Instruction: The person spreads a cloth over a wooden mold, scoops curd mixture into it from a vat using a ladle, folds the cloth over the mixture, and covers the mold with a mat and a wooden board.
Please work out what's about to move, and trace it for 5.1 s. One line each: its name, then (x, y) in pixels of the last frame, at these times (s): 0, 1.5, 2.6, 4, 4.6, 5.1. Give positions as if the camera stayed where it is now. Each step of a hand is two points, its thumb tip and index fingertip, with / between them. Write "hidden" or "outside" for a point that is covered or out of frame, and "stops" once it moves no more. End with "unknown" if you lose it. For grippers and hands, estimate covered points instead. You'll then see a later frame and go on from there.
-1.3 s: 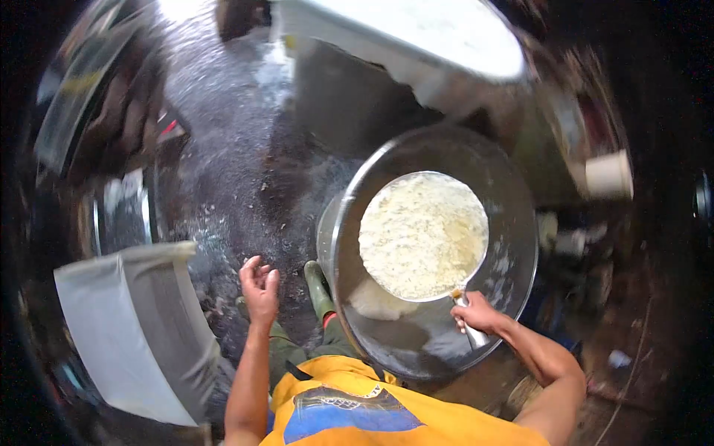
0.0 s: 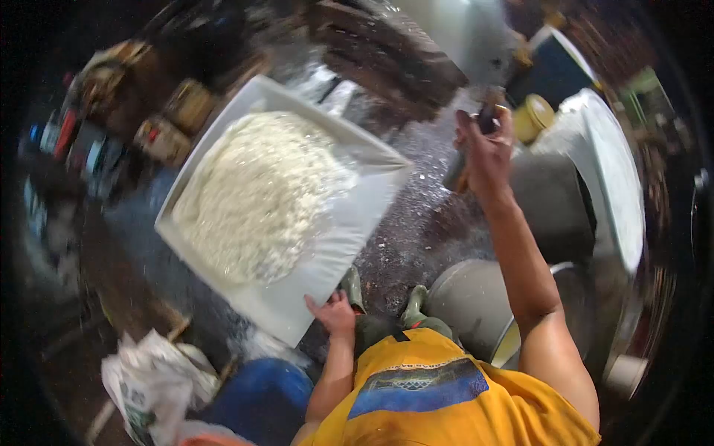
wide metal ladle with short handle: (460, 39) (461, 294) (540, 279) (600, 193) (514, 320) (443, 303)
left hand: (308, 296)/(317, 285) (522, 256)/(520, 237) (406, 269)/(393, 261) (355, 234)/(347, 238) (504, 241)/(495, 227) (510, 232)/(501, 212)
right hand: (461, 118)/(477, 113) (448, 329)/(446, 329) (546, 343)/(544, 341) (564, 239)/(563, 239) (495, 344)/(494, 350) (433, 339)/(433, 339)

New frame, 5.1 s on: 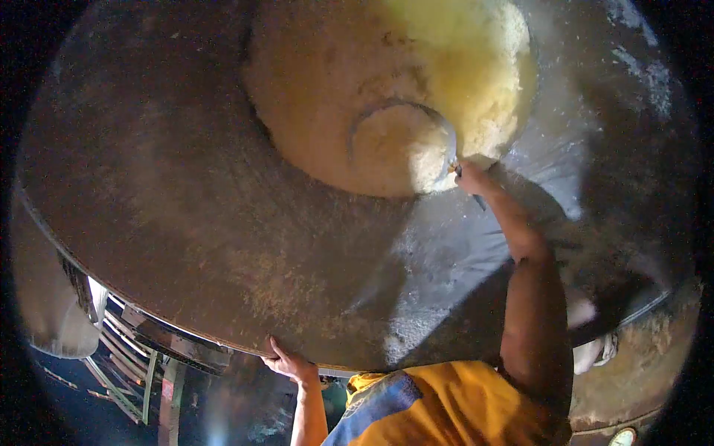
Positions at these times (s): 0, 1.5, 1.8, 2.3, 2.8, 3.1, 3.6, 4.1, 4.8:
wide metal ladle with short handle: (403, 146) (360, 345) (379, 341) (321, 369) (238, 333) (370, 116) (482, 53) outside (294, 170)
left hand: (271, 339)/(261, 338) (394, 331)/(389, 325) (394, 331)/(391, 327) (390, 331)/(390, 323) (328, 319)/(331, 301) (316, 259)/(319, 241) (341, 204)/(324, 205) (315, 210)/(315, 200) (351, 235)/(354, 224)
right hand: (458, 176)/(459, 167) (380, 355)/(381, 355) (389, 342)/(390, 342) (336, 365)/(333, 364) (290, 313)/(299, 313) (348, 146)/(355, 153) (454, 87)/(457, 91) (495, 44)/(499, 47) (372, 197)/(377, 198)

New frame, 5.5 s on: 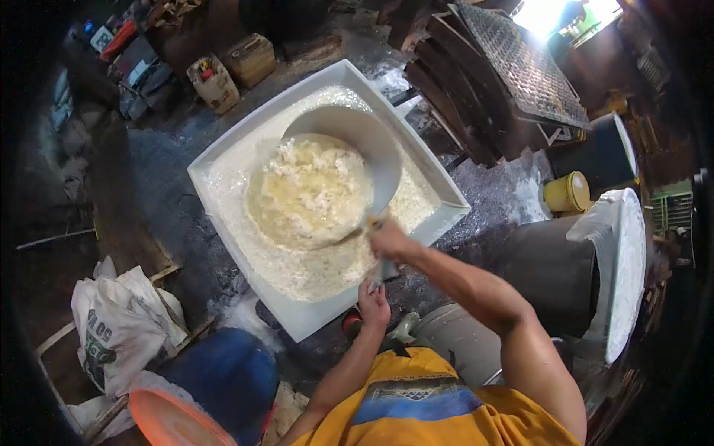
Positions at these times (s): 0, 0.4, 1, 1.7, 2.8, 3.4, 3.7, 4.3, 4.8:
wide metal ladle with short handle: (332, 176) (631, 204) (499, 343) (444, 377) (540, 294) (314, 205) (354, 161) (597, 367) (454, 360)
left hand: (361, 280)/(366, 277) (347, 258)/(351, 259) (527, 304)/(521, 286) (540, 304)/(537, 286) (414, 274)/(398, 261) (362, 283)/(374, 276) (365, 280)/(367, 276) (441, 295)/(421, 287) (532, 311)/(524, 299)
right hand: (373, 230)/(374, 233) (584, 244)/(581, 246) (503, 325)/(503, 325) (442, 359)/(441, 360) (505, 354)/(505, 357) (347, 274)/(350, 281) (381, 223)/(383, 225) (561, 363)/(558, 362) (468, 344)/(469, 342)

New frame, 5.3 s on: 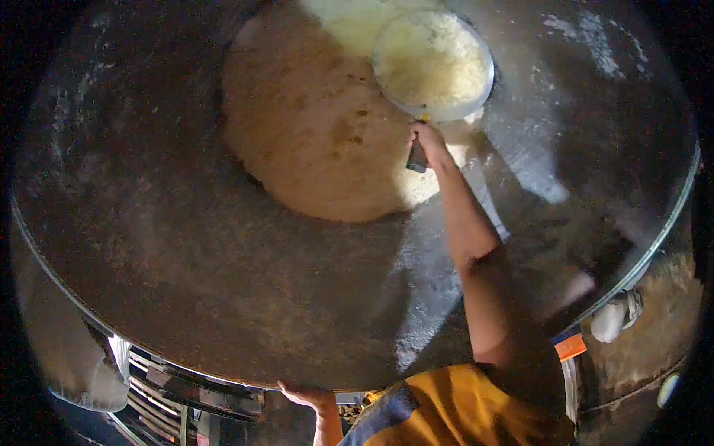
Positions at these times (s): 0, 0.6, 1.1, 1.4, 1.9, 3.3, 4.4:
wide metal ladle with short handle: (433, 67) (306, 3) (251, 309) (313, 363) (336, 361) (449, 126) (283, 119)
left hand: (293, 378)/(281, 371) (258, 319)/(254, 308) (323, 305)/(321, 299) (362, 325)/(354, 320) (363, 317)/(356, 311) (263, 310)/(253, 303) (323, 299)/(313, 290)
right hand: (410, 125)/(412, 129) (366, 127)/(375, 137) (337, 331)/(339, 330) (350, 368)/(351, 367) (348, 355)/(350, 353) (407, 126)/(409, 123) (419, 163)/(429, 168)

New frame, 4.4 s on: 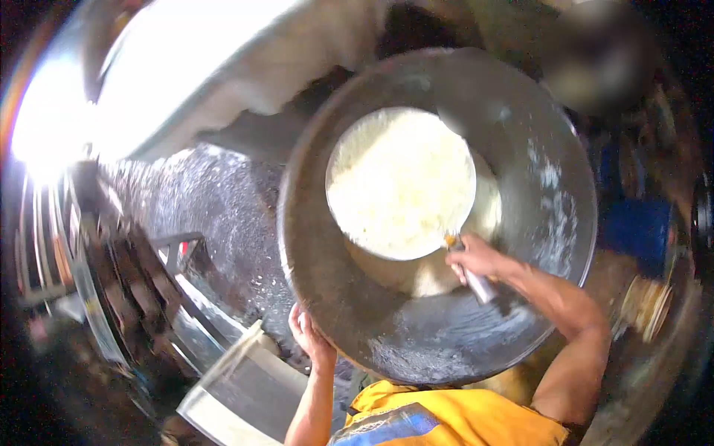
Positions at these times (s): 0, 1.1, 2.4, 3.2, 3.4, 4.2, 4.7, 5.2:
wide metal ladle with short handle: (400, 184) (240, 401) (424, 227) (450, 157) (423, 151) (178, 419) outside outside
left hand: (311, 313)/(300, 305) (252, 349)/(254, 335) (257, 284)/(258, 272) (262, 285)/(240, 282) (257, 291)/(234, 285) (173, 419)/(171, 400) (187, 440)/(185, 432) (189, 442)/(189, 437)
right hand: (451, 258)/(455, 264) (265, 405)/(265, 405) (382, 254)/(383, 261) (423, 190)/(425, 188) (407, 191)/(405, 191) outside outside outside

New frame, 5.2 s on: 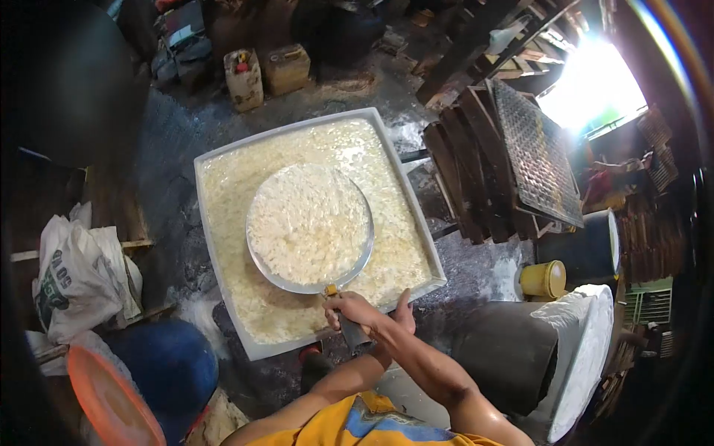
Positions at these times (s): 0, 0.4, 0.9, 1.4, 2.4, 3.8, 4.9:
wide metal ladle with short handle: (310, 229) (350, 204) (627, 340) outside (471, 432) (526, 430) (510, 388)
left hand: (402, 324)/(394, 309) (414, 302)/(401, 295) (460, 329)/(445, 323) outside/(524, 441) outside/(518, 442) (487, 435)/(481, 424) (518, 400)/(506, 396)
right hand: (327, 304)/(333, 313) (357, 267)/(357, 273) (578, 382)/(578, 381) outside outside/(456, 444) outside (511, 415)/(510, 414)

